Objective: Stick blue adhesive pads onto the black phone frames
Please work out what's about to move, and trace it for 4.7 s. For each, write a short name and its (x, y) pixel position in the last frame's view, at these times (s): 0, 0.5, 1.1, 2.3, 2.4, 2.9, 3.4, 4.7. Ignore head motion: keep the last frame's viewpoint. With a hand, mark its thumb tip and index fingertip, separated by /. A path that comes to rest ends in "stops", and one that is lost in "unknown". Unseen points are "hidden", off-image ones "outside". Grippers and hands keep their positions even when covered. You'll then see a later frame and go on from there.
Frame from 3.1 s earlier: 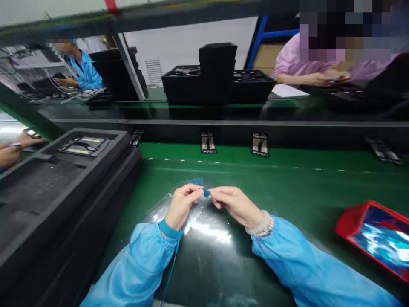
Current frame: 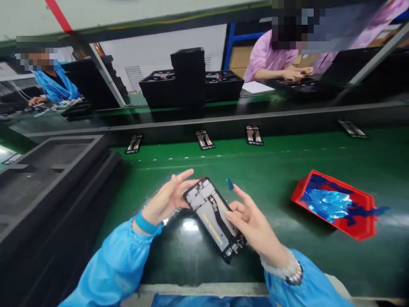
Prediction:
black phone frame: (214, 218) (207, 224) (206, 225) (209, 229) stops
blue adhesive pad: (230, 184) (228, 200) (204, 204) (203, 206) (203, 206) (203, 209) stops
left hand: (188, 181)/(198, 174) (202, 203)/(199, 187) (202, 207)/(200, 189) (205, 210)/(203, 192) (205, 211)/(203, 192) (200, 205)/(205, 201) (199, 208)/(203, 201) (195, 206)/(197, 193)
right hand: (227, 212)/(230, 186) (230, 207)/(229, 200) (211, 203)/(209, 209) (210, 203)/(207, 211) (210, 204)/(207, 211) (207, 205)/(205, 213) (208, 208)/(206, 212) (207, 208)/(209, 189)

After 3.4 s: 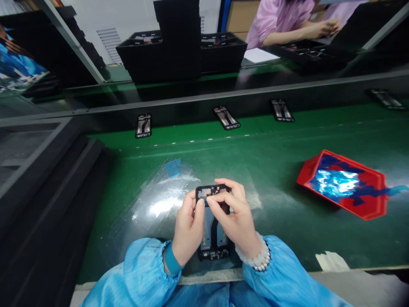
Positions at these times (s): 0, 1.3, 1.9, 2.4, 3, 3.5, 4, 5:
blue adhesive pad: (206, 203) (204, 201) (206, 204) (206, 203) hidden hidden (399, 190) hidden
left hand: (202, 199)/(205, 191) (197, 198)/(198, 183) (204, 209)/(201, 182) (203, 213)/(199, 182) (203, 207)/(196, 180) (203, 210)/(197, 182) (198, 205)/(191, 179) (201, 209)/(202, 188)
right hand: (212, 199)/(209, 203) (211, 199)/(212, 178) (213, 201)/(217, 198) (216, 204)/(215, 197) (208, 205)/(202, 202) (208, 199)/(205, 202) (363, 176)/(360, 186) (216, 207)/(208, 208)

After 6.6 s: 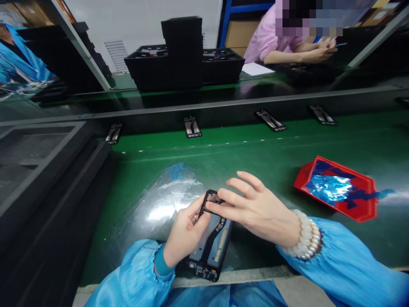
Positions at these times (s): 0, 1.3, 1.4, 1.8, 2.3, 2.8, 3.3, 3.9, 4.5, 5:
black phone frame: (210, 236) (209, 222) (209, 222) (209, 221) (210, 222) (204, 212) (219, 129) (254, 123) stops
black phone frame: (192, 127) (192, 127) (192, 127) (192, 127) (192, 127) (192, 127) (207, 124) (214, 123) (235, 189) (239, 189)
left hand: (210, 211)/(214, 192) (202, 210)/(201, 189) (202, 210)/(201, 189) (202, 210)/(200, 189) (203, 213)/(201, 192) (196, 198)/(194, 188) (186, 194)/(179, 177) (194, 198)/(197, 189) (181, 183)/(176, 166) (176, 181)/(177, 175)
right hand: (225, 206)/(209, 205) (216, 206)/(209, 211) (216, 206)/(209, 209) (222, 201)/(217, 198) (217, 198)/(212, 189) (211, 224)/(204, 218) (225, 131)/(223, 130) (212, 127)/(222, 122) (237, 201)/(245, 178) (176, 181)/(176, 177)

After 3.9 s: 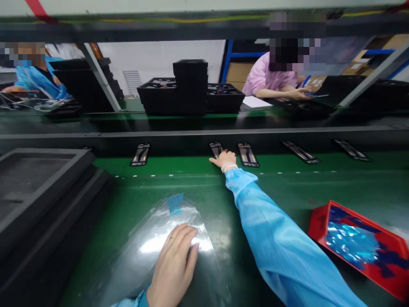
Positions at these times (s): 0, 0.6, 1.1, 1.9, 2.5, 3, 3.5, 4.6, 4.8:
black phone frame: (217, 152) (241, 234) (246, 234) (246, 234) (246, 234) (246, 234) (246, 234) (223, 283) (227, 288)
blue adhesive pad: hidden hidden (171, 213) (192, 228) (221, 246) (224, 252) (221, 256) (231, 251) (223, 252)
left hand: (194, 244)/(198, 231) (180, 219)/(176, 197) (175, 215)/(176, 208) (201, 261)/(214, 252) (220, 245)/(225, 245) (218, 247)/(222, 242) (216, 248)/(218, 244) (223, 255)/(220, 233) (227, 261)/(226, 236)
right hand: (215, 155)/(225, 151) (244, 250)/(252, 220) (174, 219)/(174, 214) (209, 246)/(211, 245) (236, 253)/(226, 250) (234, 254)/(234, 270) (232, 262)/(232, 277) (240, 251)/(241, 258) (230, 249)/(231, 259)

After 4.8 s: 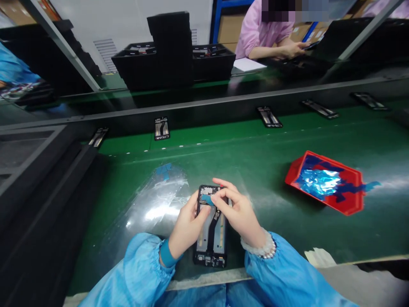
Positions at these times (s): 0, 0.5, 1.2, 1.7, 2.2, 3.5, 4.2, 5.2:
left hand: (210, 206)/(210, 189) (210, 206)/(211, 189) (211, 207)/(211, 188) (211, 207)/(209, 189) (211, 207)/(209, 189) (197, 200)/(202, 191) (205, 210)/(198, 186) (204, 211)/(195, 185)
right hand: (213, 196)/(214, 204) (211, 198)/(212, 206) (212, 198)/(213, 206) (212, 198)/(214, 206) (212, 198)/(215, 207) (208, 201)/(215, 191) (213, 203)/(213, 187) (204, 205)/(202, 206)

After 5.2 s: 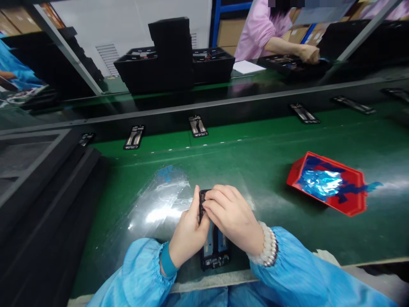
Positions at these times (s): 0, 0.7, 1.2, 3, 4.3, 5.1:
black phone frame: (214, 229) (214, 223) (213, 218) (244, 119) stops
black phone frame: (198, 125) (198, 125) (198, 125) (210, 122) (216, 182) (216, 182)
left hand: (206, 213)/(196, 186) (208, 213)/(197, 184) (206, 207)/(206, 189) (166, 179)/(157, 169) (186, 189)/(190, 186) (190, 191)/(195, 190)
right hand: (206, 207)/(204, 207) (219, 201)/(215, 203) (351, 175)/(335, 172) (203, 128)/(213, 123) (192, 186)/(191, 191) (193, 196)/(197, 203)

